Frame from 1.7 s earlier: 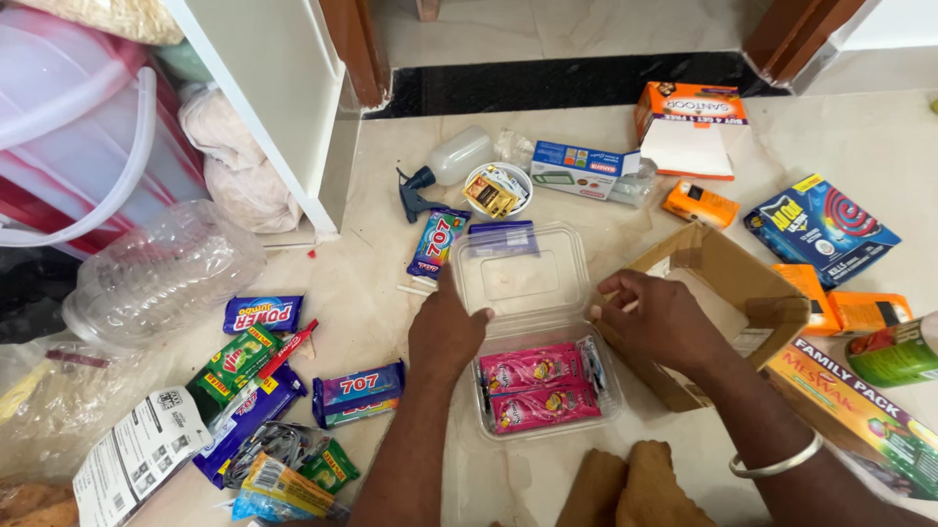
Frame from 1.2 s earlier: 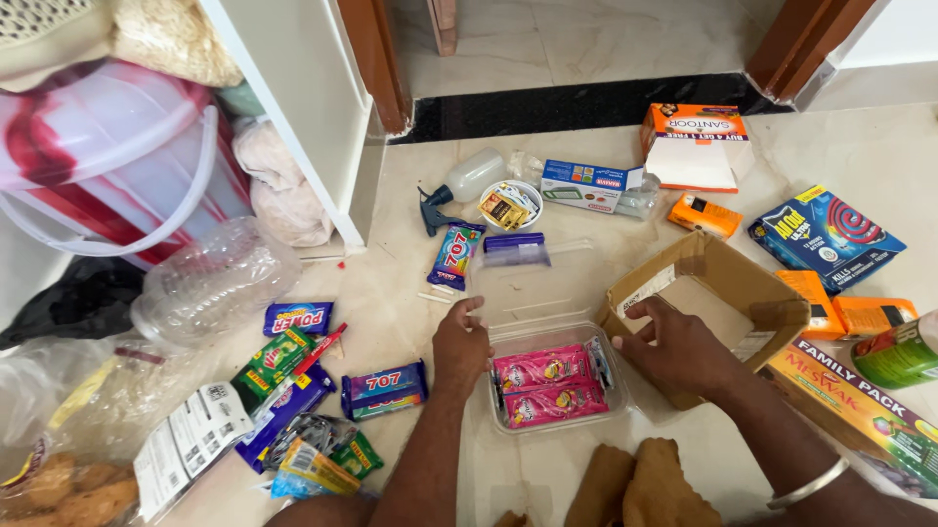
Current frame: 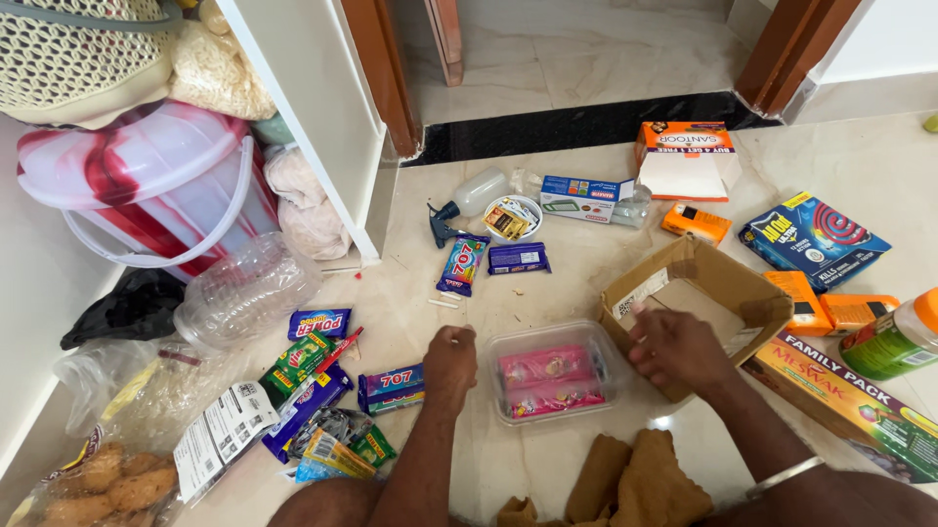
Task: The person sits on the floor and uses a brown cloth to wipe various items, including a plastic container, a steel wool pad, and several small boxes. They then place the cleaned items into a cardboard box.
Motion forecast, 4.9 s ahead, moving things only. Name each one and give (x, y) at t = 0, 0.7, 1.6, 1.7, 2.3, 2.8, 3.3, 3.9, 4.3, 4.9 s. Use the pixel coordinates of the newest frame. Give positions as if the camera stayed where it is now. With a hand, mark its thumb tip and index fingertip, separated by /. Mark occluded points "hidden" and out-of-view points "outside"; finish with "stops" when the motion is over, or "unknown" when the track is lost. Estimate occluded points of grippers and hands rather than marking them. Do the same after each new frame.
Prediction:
clear plastic container with pink packets: (550, 375) (539, 349) (274, 448) (315, 458) (323, 487) outside hidden hidden hidden hidden
steel wool scrubber pack: (224, 436) (224, 436) (224, 436) (224, 436) (224, 436) (224, 436) (276, 370) (491, 329) (559, 374) (559, 360)
brown cloth: (633, 483) (633, 483) (633, 483) (633, 483) (633, 483) (633, 483) (633, 483) (589, 311) (594, 359) (552, 442)
left hand: (470, 327)/(472, 340) (485, 358)/(476, 355) (203, 506)/(205, 505) (244, 506)/(244, 506) outside/(231, 526) (309, 422)/(299, 389) (265, 394)/(270, 363) (456, 343)/(457, 309) (525, 343)/(536, 333) (505, 333)/(509, 319)
right hand: (640, 310)/(639, 343) (602, 365)/(604, 344) unknown

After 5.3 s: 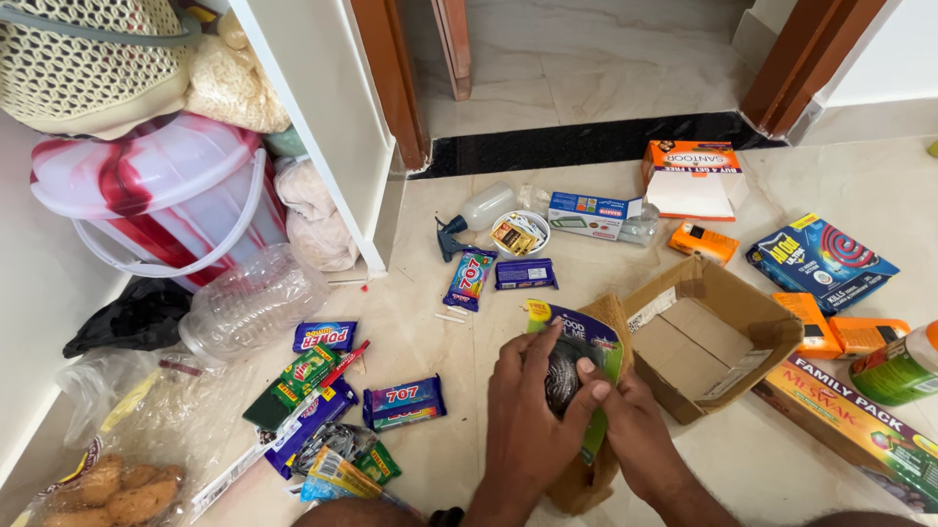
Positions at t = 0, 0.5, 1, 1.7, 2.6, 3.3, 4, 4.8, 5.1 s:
steel wool scrubber pack: (573, 375) (506, 340) (539, 358) (516, 344) (522, 365) (564, 427) (557, 401) (542, 370) (564, 356)
brown cloth: (594, 446) (524, 387) (555, 394) (532, 388) (564, 399) (587, 382) (608, 402) (564, 451) (605, 445)
left hand: (580, 369)/(544, 324) (525, 352)/(551, 348) (520, 362)/(546, 352) (496, 350)/(520, 337) (512, 355)/(558, 349) (562, 374)/(582, 362) (531, 356)/(560, 360) (511, 347)/(524, 323) (517, 334)/(508, 315)
right hand: (589, 364)/(570, 370) (536, 452)/(531, 436) (531, 454)/(521, 427) (542, 448)/(526, 406) (538, 480)/(517, 455) (597, 396)/(577, 356) (604, 373)/(600, 341) (552, 417)/(552, 381) (606, 370)/(603, 343)

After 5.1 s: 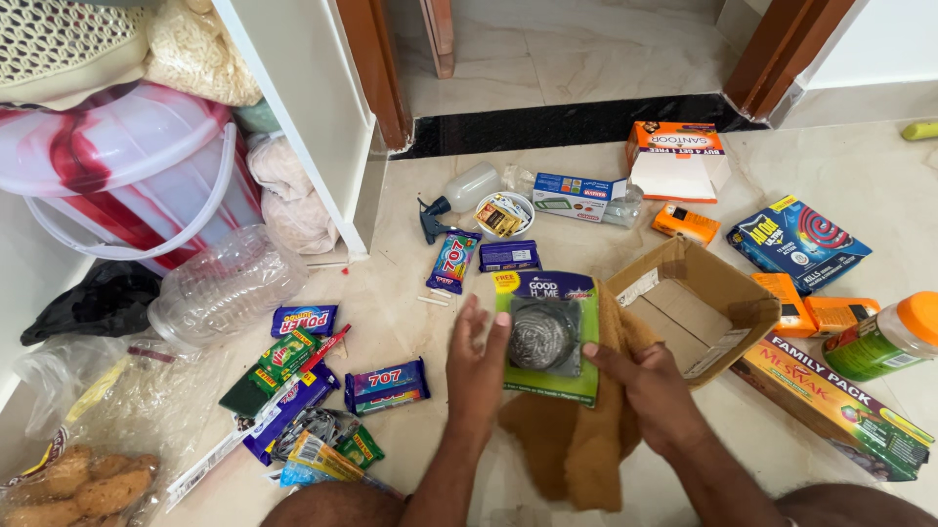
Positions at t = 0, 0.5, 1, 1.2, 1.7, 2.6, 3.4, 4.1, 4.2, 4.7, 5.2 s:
steel wool scrubber pack: (547, 337) (552, 357) (556, 374) (555, 401) (538, 346) (515, 330) (506, 326) (535, 372) (547, 393) (531, 354) (547, 334)
brown cloth: (586, 425) (651, 324) (602, 361) (580, 354) (602, 334) (529, 403) (582, 429) (615, 382) (598, 346) (573, 332) (535, 353)
left hand: (498, 316)/(489, 297) (518, 340)/(529, 330) (532, 344)/(542, 346) (527, 361)/(541, 353) (493, 326)/(514, 321) (463, 331)/(476, 314) (461, 322)/(476, 304) (503, 337)/(504, 337) (523, 354)/(523, 352) (502, 330)/(509, 336) (514, 351)/(526, 329)
right hand: (588, 350)/(584, 324) (628, 331)/(626, 313) (608, 355)/(587, 337) (590, 375)/(573, 358) (600, 352)/(592, 340) (518, 432)/(523, 417) (597, 366)/(612, 358) (630, 344)/(629, 325) (613, 354)/(605, 330) (590, 353)/(577, 330) (552, 384)/(555, 384)

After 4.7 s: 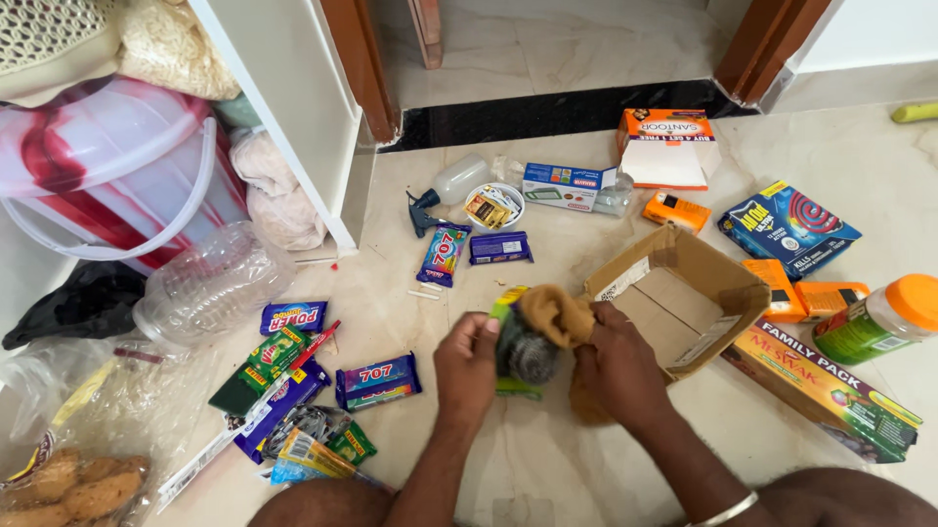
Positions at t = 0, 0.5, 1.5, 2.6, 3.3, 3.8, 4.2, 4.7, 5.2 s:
steel wool scrubber pack: (523, 348) (546, 325) (551, 334) (507, 313) (541, 337) (670, 285) (638, 310) (626, 358) (625, 433)
brown cloth: (564, 325) (526, 347) (595, 367) (565, 421) (557, 451) (557, 451) (557, 451) (564, 444) (479, 363)
open cardboard box: (676, 300) (676, 300) (676, 300) (676, 300) (676, 300) (676, 300) (676, 300) (653, 352) (639, 398)
left hand: (494, 325)/(501, 331) (506, 345)/(517, 324) (501, 323)/(515, 311) (458, 323)/(466, 308) (492, 324)/(501, 309) (542, 347)/(527, 319) (544, 358)/(533, 330) (574, 470)/(552, 420) (466, 313)/(453, 331)
right hand: (583, 346)/(569, 323) (544, 378)/(547, 378) (595, 321)/(601, 298) (552, 386)/(556, 382) (552, 398)/(535, 327) (654, 303)/(681, 257) (637, 335)/(650, 295) (623, 382)/(659, 350) (587, 441)/(598, 435)

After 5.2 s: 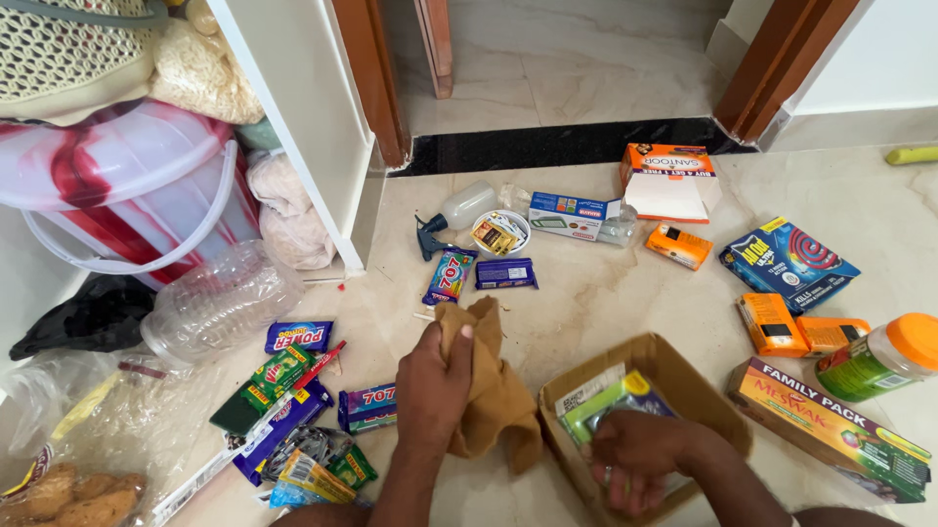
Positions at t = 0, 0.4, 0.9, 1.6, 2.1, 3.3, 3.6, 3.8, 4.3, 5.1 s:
brown cloth: (487, 388) (530, 388) (563, 341) (673, 349) (638, 353) (539, 393) (632, 358) (547, 351) (598, 409) (663, 327)
open cardboard box: (645, 427) (651, 449) stops
707 soap bar packet: (371, 405) (371, 405) (371, 405) (382, 404) (494, 361) (503, 361) (510, 353) (498, 346) (515, 359) (559, 344)
left hand: (472, 337)/(459, 354) (529, 363)/(532, 359) (515, 382)/(531, 357) (392, 404)/(398, 385) (467, 337)/(511, 338) (487, 340)/(517, 334) (511, 353)/(493, 318) (497, 339)/(522, 328) (475, 337)/(495, 315) (532, 349)/(532, 338)
right hand: (591, 470)/(602, 464) (558, 406)/(540, 392) (572, 386)/(563, 366) (660, 330)/(658, 309) (621, 324)/(635, 305) (540, 414)/(534, 384) (612, 333)/(624, 316) (545, 376)/(557, 337) (560, 370)/(563, 364) (643, 323)/(659, 294)

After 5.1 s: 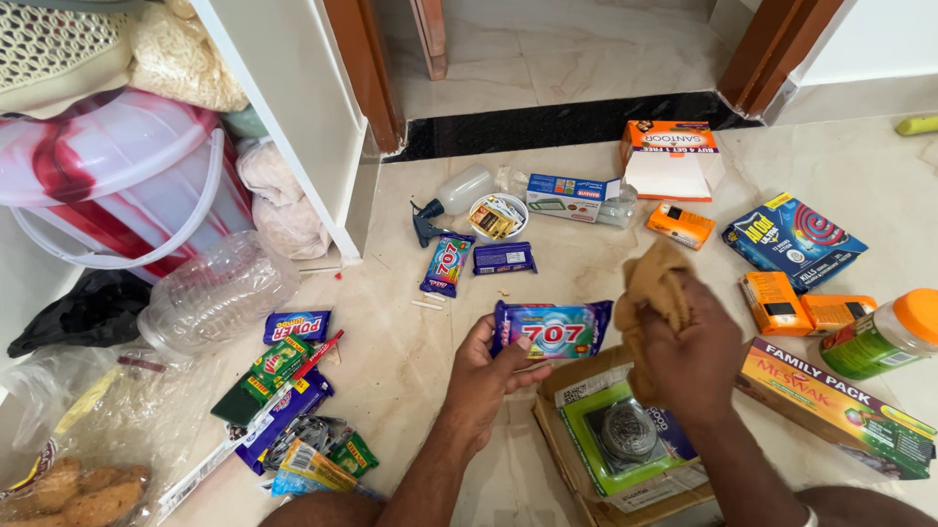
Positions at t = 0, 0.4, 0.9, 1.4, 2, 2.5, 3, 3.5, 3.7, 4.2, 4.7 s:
brown cloth: (654, 310) (560, 330) (553, 335) (599, 319) (607, 321) (592, 409) (597, 396) (576, 323) (600, 363) (514, 354) (546, 331)
707 soap bar packet: (551, 329) (506, 326) (618, 330) (541, 339) (534, 328) (529, 335) (549, 348) (526, 337) (524, 322) (501, 306) (523, 327)
left hand: (524, 335)/(526, 323) (506, 327)/(524, 329) (532, 350)/(541, 344) (521, 337)/(533, 340) (490, 321)/(504, 328) (475, 320)/(486, 311) (551, 386)/(534, 321) (538, 371)/(519, 298) (531, 343)/(516, 295) (467, 319)/(525, 318) (487, 318)/(537, 318)
right hand: (637, 306)/(653, 276) (559, 366)/(549, 324) (565, 370)/(548, 332) (589, 353)/(587, 313) (597, 332)/(601, 296) (587, 330)/(565, 328) (585, 325)/(575, 318) (558, 342)/(569, 315) (587, 329)/(579, 315) (523, 414)/(499, 385) (552, 384)/(537, 349)

